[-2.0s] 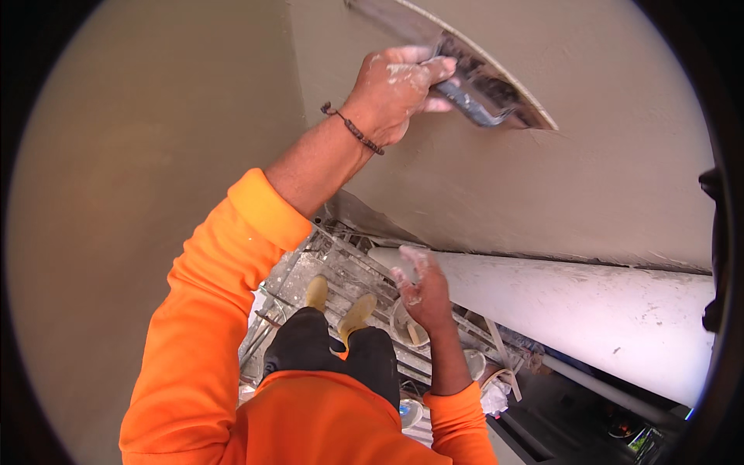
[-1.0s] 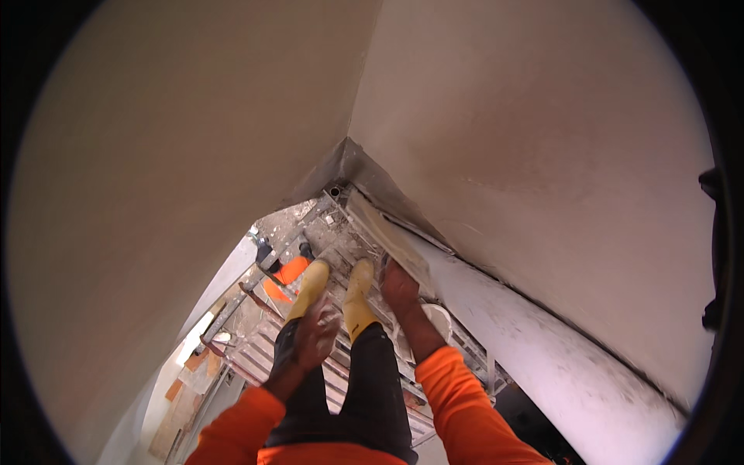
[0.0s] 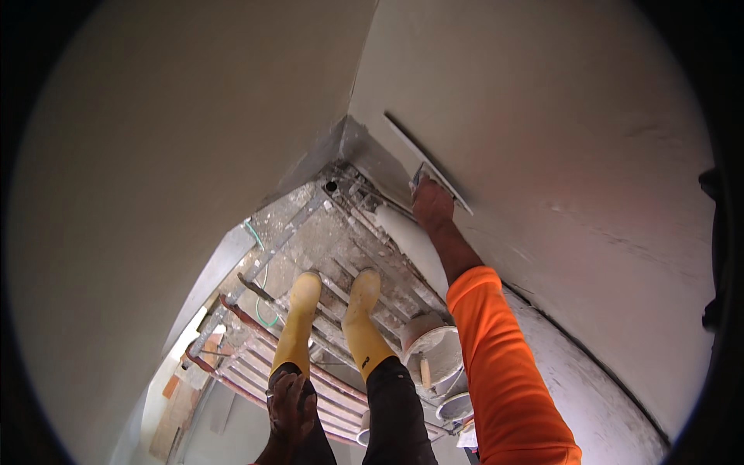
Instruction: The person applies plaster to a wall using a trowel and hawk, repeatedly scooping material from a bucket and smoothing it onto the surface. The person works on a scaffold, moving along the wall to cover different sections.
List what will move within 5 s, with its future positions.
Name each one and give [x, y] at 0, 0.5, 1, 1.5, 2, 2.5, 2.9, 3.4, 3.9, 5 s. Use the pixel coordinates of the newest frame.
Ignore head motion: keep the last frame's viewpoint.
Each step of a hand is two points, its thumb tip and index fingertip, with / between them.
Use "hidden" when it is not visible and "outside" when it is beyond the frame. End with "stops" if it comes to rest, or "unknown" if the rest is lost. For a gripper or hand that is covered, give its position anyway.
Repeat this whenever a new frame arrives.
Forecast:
large rectangular plastering trowel: [428, 163] [546, 144] hidden hidden hidden [449, 143] [506, 107] hidden hidden [436, 440]
left hand: [312, 399]/[300, 379] [239, 432]/[228, 416] [216, 424]/[201, 406] [211, 454]/[195, 441] [219, 431]/[206, 417] [239, 457]/[228, 447] [237, 443]/[225, 430] [219, 408]/[209, 398] [205, 369]/[197, 354] [419, 450]/[428, 437]
right hand: [414, 186]/[422, 184] [516, 197]/[530, 182] unknown

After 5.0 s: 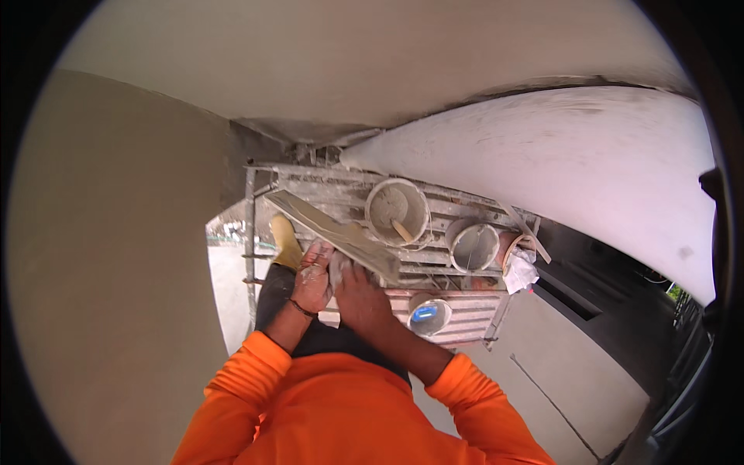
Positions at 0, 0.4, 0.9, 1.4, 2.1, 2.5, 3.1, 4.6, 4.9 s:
large rectangular plastering trowel: [335, 235] [324, 256] [367, 260] [382, 252] [378, 256] [334, 266] [332, 242] [362, 217] [357, 220]
small wooden-handled scoop trowel: [398, 227] [394, 222] [407, 219] [410, 267] [403, 240] [397, 200] [399, 214] [376, 251] [369, 251]
left hand: [326, 247]/[332, 237] [305, 261]/[317, 257] [350, 259]/[363, 256] [371, 249]/[382, 245] [366, 253]/[375, 250] [324, 269]/[331, 265] [325, 249]/[329, 242] [344, 228]/[359, 225] [341, 230]/[355, 228]
right hand: [343, 297]/[343, 285] [396, 234]/[403, 231] [408, 243]/[415, 238] [409, 288]/[413, 281] [405, 259]/[408, 254] [397, 215]/[400, 215] [401, 232]/[404, 231] [354, 277]/[364, 271] [364, 277]/[370, 274]

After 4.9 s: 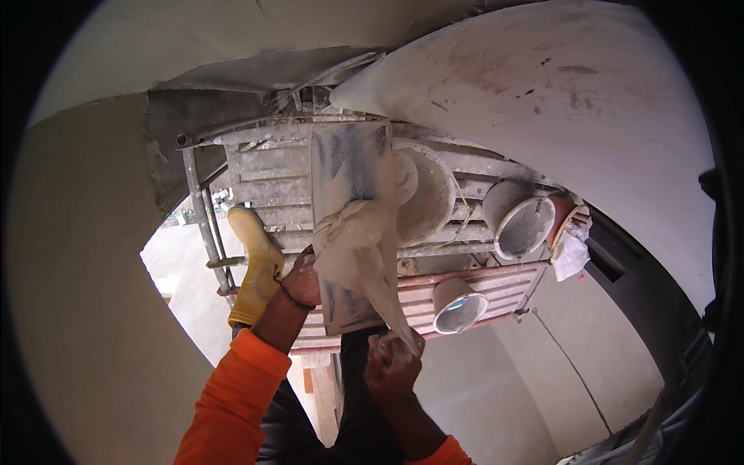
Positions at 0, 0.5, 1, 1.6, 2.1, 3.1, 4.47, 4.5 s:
large rectangular plastering trowel: [355, 227] [300, 253] hidden hidden hidden hidden [116, 82] [122, 78]
small wooden-handled scoop trowel: [384, 293] [405, 211] hidden hidden hidden hidden [489, 352] [489, 352]
left hand: [327, 251]/[353, 242] [275, 286]/[306, 254] unknown
right hand: [377, 341]/[388, 337] [385, 266]/[409, 244] outside unknown

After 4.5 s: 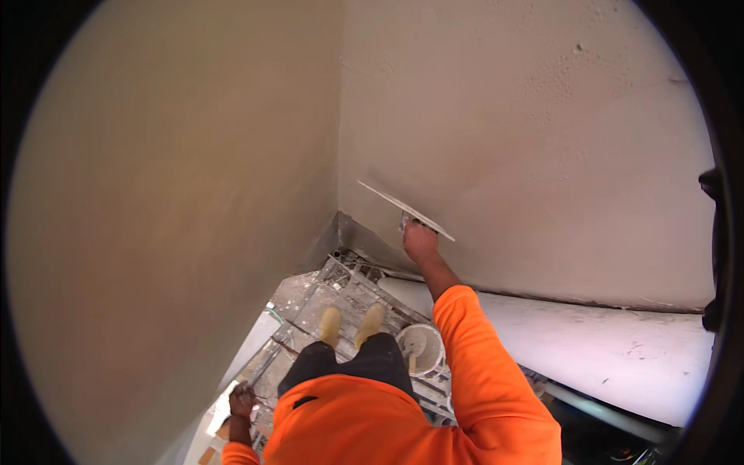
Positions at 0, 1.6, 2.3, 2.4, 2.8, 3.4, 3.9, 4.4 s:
large rectangular plastering trowel: [407, 212] hidden [550, 16] [428, 129] [394, 42] [437, 128] [417, 136] [460, 39]
left hand: [242, 381]/[246, 379] [257, 313]/[260, 311] [265, 335]/[265, 332] [263, 325]/[265, 321] [270, 353]/[274, 351] [276, 349]/[274, 340] [261, 361]/[261, 358] [258, 327]/[265, 325]
right hand: [406, 233]/[409, 226] outside [509, 81]/[525, 107] [418, 162]/[440, 174] [365, 75]/[370, 90] [420, 152]/[432, 148] [400, 158]/[418, 157] [432, 67]/[458, 71]

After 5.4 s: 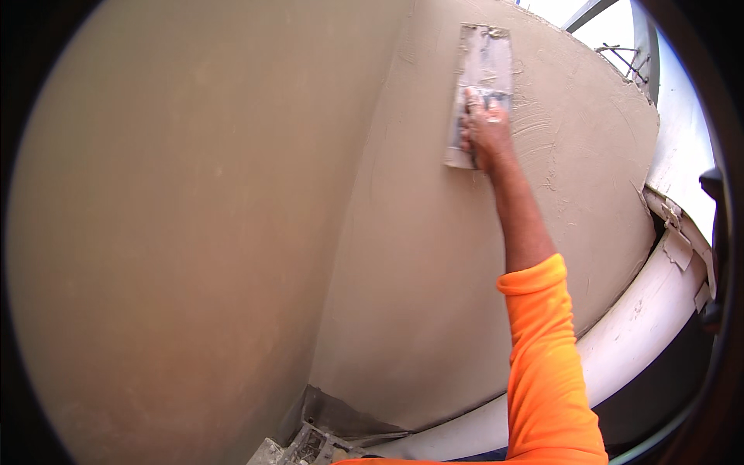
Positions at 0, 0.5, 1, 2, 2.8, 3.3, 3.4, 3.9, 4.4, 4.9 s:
large rectangular plastering trowel: [480, 98] [476, 83] [454, 155] [489, 68] [411, 84] [407, 85] [407, 84] [468, 68] [562, 113] [590, 94]
left hand: outside outside [246, 461]/[246, 462] [265, 453]/[267, 452] [261, 450]/[263, 448] [264, 448]/[266, 446] [265, 448]/[267, 446] [267, 442]/[269, 440] [269, 435]/[272, 433] [273, 440]/[279, 439]
right hand: [464, 90]/[468, 111] [456, 69]/[457, 88] [448, 176]/[467, 178] [478, 69]/[494, 71] [384, 85]/[397, 92] [378, 84]/[390, 93] [379, 82]/[392, 90] [448, 58]/[454, 71] [552, 108]/[556, 129] [579, 90]/[591, 108]

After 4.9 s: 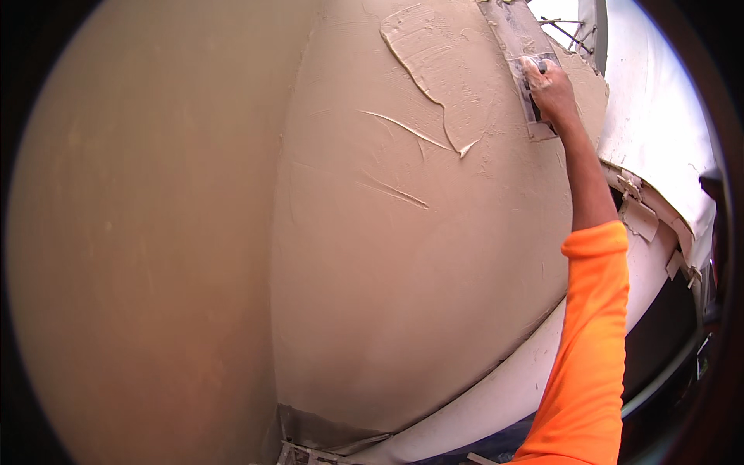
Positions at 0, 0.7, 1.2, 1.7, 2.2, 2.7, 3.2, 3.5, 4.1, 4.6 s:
large rectangular plastering trowel: [529, 66] [421, 175] [455, 38] [493, 43] [514, 79] [391, 122] [381, 308] [363, 400] [352, 452] outside
left hand: outside [244, 463]/[247, 462] [246, 445]/[248, 445] [247, 439]/[250, 439] [246, 439]/[249, 438] [244, 457]/[246, 457] outside outside [331, 463]/outside outside
right hand: [515, 63]/[530, 82] [421, 196]/[438, 192] [449, 40]/[467, 43] [502, 34]/[516, 46] [515, 69]/[527, 81] [388, 128]/[408, 124] [382, 318]/[385, 316] [368, 402]/[373, 398] [351, 451]/[339, 449] outside

